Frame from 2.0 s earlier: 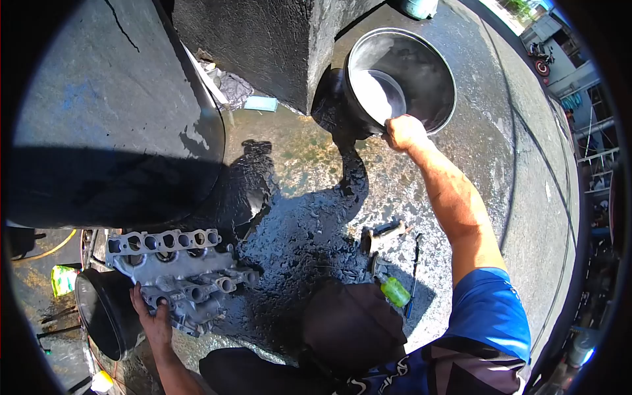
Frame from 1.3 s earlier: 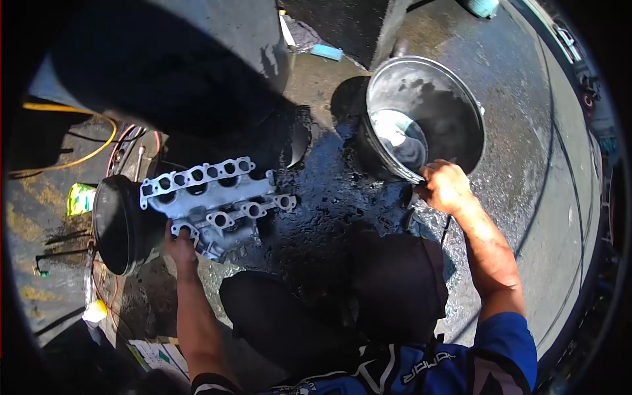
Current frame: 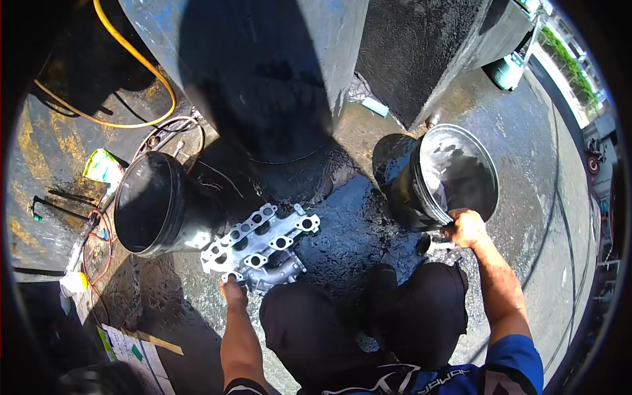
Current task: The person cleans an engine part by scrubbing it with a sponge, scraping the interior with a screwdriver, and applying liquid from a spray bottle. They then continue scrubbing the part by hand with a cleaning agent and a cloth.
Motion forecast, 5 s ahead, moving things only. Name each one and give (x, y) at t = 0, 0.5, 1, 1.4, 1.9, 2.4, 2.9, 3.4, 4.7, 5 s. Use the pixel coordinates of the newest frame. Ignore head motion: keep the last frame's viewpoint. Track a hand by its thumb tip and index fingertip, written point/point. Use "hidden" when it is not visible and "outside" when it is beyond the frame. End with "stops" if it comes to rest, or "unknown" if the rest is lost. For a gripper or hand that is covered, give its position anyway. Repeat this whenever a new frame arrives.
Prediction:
black bucket with soapy water: (446, 178) (457, 160) stops
blue sponge: (375, 106) (375, 106) (375, 106) (375, 106) (371, 103) (363, 108) (371, 111) (457, 112) hidden (378, 162)
left hand: (234, 274)/(232, 270) (210, 241)/(182, 238) outside outside outside outside outside outside unknown
right hand: (448, 232)/(452, 222) (478, 207)/(475, 202) (394, 155)/(391, 141) (364, 127)/(368, 122) (375, 112)/(382, 101) (363, 114)/(370, 111) (381, 105)/(370, 97) (462, 113)/(455, 109) unknown

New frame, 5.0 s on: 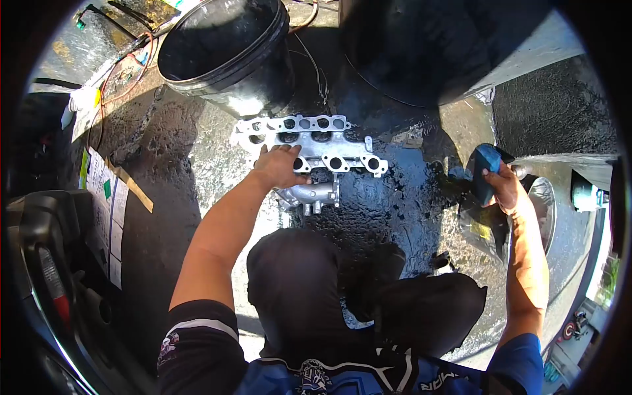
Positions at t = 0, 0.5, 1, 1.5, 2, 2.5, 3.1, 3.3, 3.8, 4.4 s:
silver aluminium intake manifold: (308, 156) (304, 156) (302, 159) (305, 155) (304, 154) (306, 153) (341, 153) (387, 134) (417, 117) (375, 145)
blue sponge: (484, 170) (316, 118) (331, 118) (346, 119) (369, 164) (487, 203) (528, 272) (528, 248) (506, 233) hidden
left hand: (308, 178)/(295, 145) (304, 177)/(292, 159) (306, 176)/(294, 155) (306, 175)/(293, 157) (309, 177)/(293, 157) (341, 173)/(326, 150) (360, 162)/(356, 140) (403, 143)/(406, 122) (430, 147)/(432, 121) (393, 160)/(388, 122)
right hand: (484, 170)/(480, 157) (333, 125)/(330, 117) (253, 131)/(248, 126) (360, 129)/(356, 125) (383, 175)/(383, 169) (493, 204)/(490, 195) (532, 273)/(536, 264) (530, 250)/(531, 240) (498, 216)/(498, 215) (493, 215)/(493, 213)

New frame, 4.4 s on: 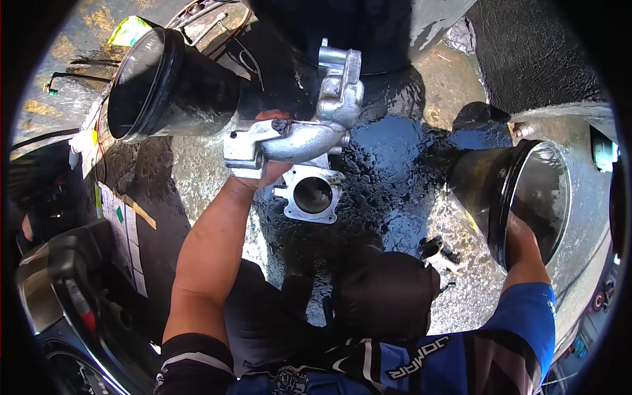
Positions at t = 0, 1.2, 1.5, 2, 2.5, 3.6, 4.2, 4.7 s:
silver aluminium intake manifold: (301, 138) (276, 112) (263, 102) (280, 103) (319, 101) (283, 132) (253, 114) (252, 122)
blue sponge: hidden hidden hidden (565, 210) (354, 138) (441, 201) (437, 222) (422, 219)
left hand: (301, 156)/(284, 116) (273, 137)/(268, 111) (266, 124)/(262, 100) (274, 126)/(272, 106) (311, 126)/(293, 96) (282, 149)/(273, 119) (255, 131)/(246, 114) (236, 121)/(231, 113)
right hand: (492, 189)/(493, 186) (473, 192)/(472, 186) (471, 195)/(469, 189) (569, 231)/(556, 192) (323, 147)/(315, 116) (422, 208)/(434, 197) (430, 226)/(438, 213) (414, 249)/(423, 239)

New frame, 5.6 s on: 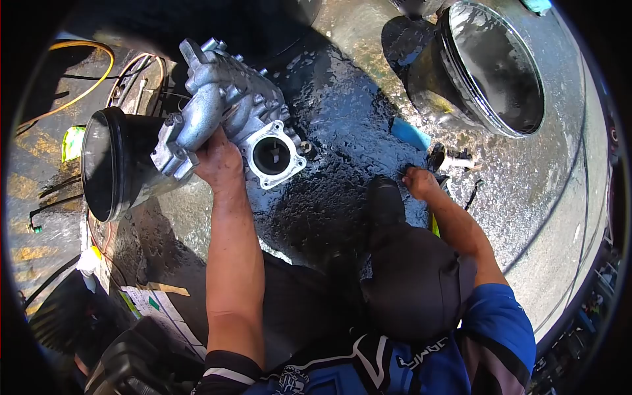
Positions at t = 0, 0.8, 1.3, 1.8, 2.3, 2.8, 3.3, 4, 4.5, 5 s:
silver aluminium intake manifold: (227, 114) (246, 106) (242, 108) (243, 103) (234, 107) (236, 110) (240, 108) stops
blue-handled screwdriver: (473, 196) (473, 196) (473, 196) (462, 221) (513, 212) (392, 201) (319, 164) (318, 173) (310, 179) (309, 182)
left hand: (214, 117)/(199, 107) (236, 114)/(214, 103) (227, 107)/(208, 97) (228, 103)/(208, 94) (219, 107)/(195, 104) (226, 109)/(205, 105) (227, 112)/(207, 111) (230, 111)/(213, 102) (228, 114)/(207, 102) (227, 117)/(205, 108)
right hand: (406, 179)/(410, 176) (330, 158)/(328, 149) (455, 201)/(459, 199) (441, 254)/(447, 255) (542, 262)/(545, 248) (504, 235)/(483, 202) (349, 190)/(346, 178) (341, 201)/(345, 189) (318, 206)/(333, 199) (319, 205)/(333, 193)

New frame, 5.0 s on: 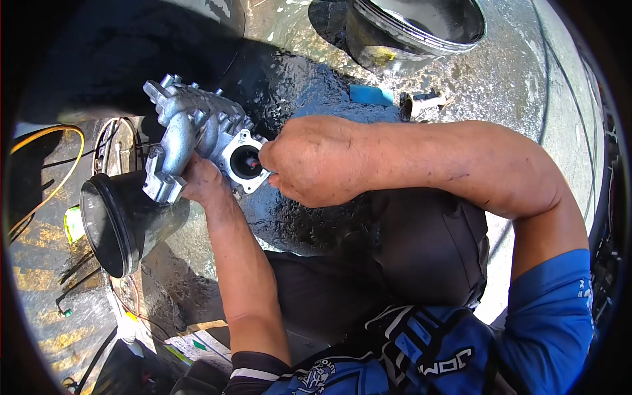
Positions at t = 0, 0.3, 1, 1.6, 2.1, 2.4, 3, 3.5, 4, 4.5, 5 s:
blue-handled screwdriver: (258, 163) (267, 160) (263, 167) (264, 163) (257, 171) (257, 167) (250, 169) (252, 173) (243, 177) (245, 176) (240, 180)
right hand: (279, 181)/(290, 167) (278, 177)/(289, 164) (273, 181)/(284, 166) (272, 174)/(281, 160) (273, 182)/(285, 166) (281, 186)/(288, 171) (271, 185)/(280, 172) (268, 187)/(278, 172) (268, 193)/(277, 174) (269, 193)/(277, 176) (262, 188)/(272, 175)

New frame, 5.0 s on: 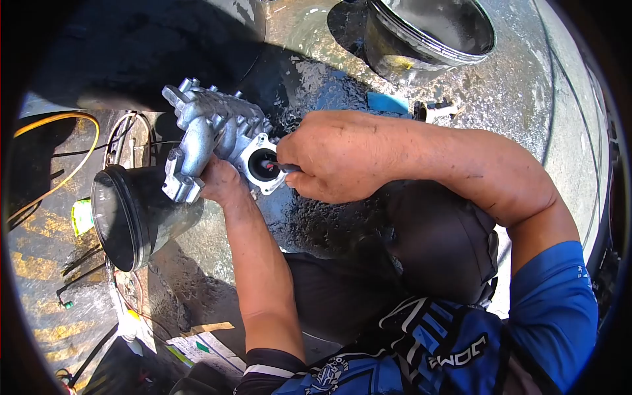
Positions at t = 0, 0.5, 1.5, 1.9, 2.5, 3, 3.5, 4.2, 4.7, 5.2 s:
silver aluminium intake manifold: (217, 134) (218, 135) (220, 134) (221, 135) (217, 138) (212, 142) (234, 122) (218, 131) (232, 109) (238, 101)
blue-handled screwdriver: (280, 166) (279, 165) (281, 164) (280, 165) (325, 127) (394, 93) (423, 118) (359, 89) stops
green spray bottle: hidden hidden hidden hidden (446, 168) (446, 168) (446, 168) (460, 168) (320, 185) (306, 202)
left hand: (205, 144)/(184, 142) (205, 144)/(186, 144) (208, 140)/(188, 142) (209, 136)/(195, 145) (204, 142)/(185, 142) (196, 147)/(177, 147) (217, 127)/(199, 127) (207, 136)/(191, 140) (226, 119)/(207, 120) (229, 114)/(210, 115)
right hand: (297, 178)/(305, 167) (301, 188)/(306, 173) (299, 178)/(306, 164) (298, 180)/(305, 167) (397, 116)/(375, 90) (455, 108)/(446, 94) (433, 158)/(450, 129) (459, 180)/(459, 162) (361, 147)/(334, 129) (337, 154)/(332, 139)

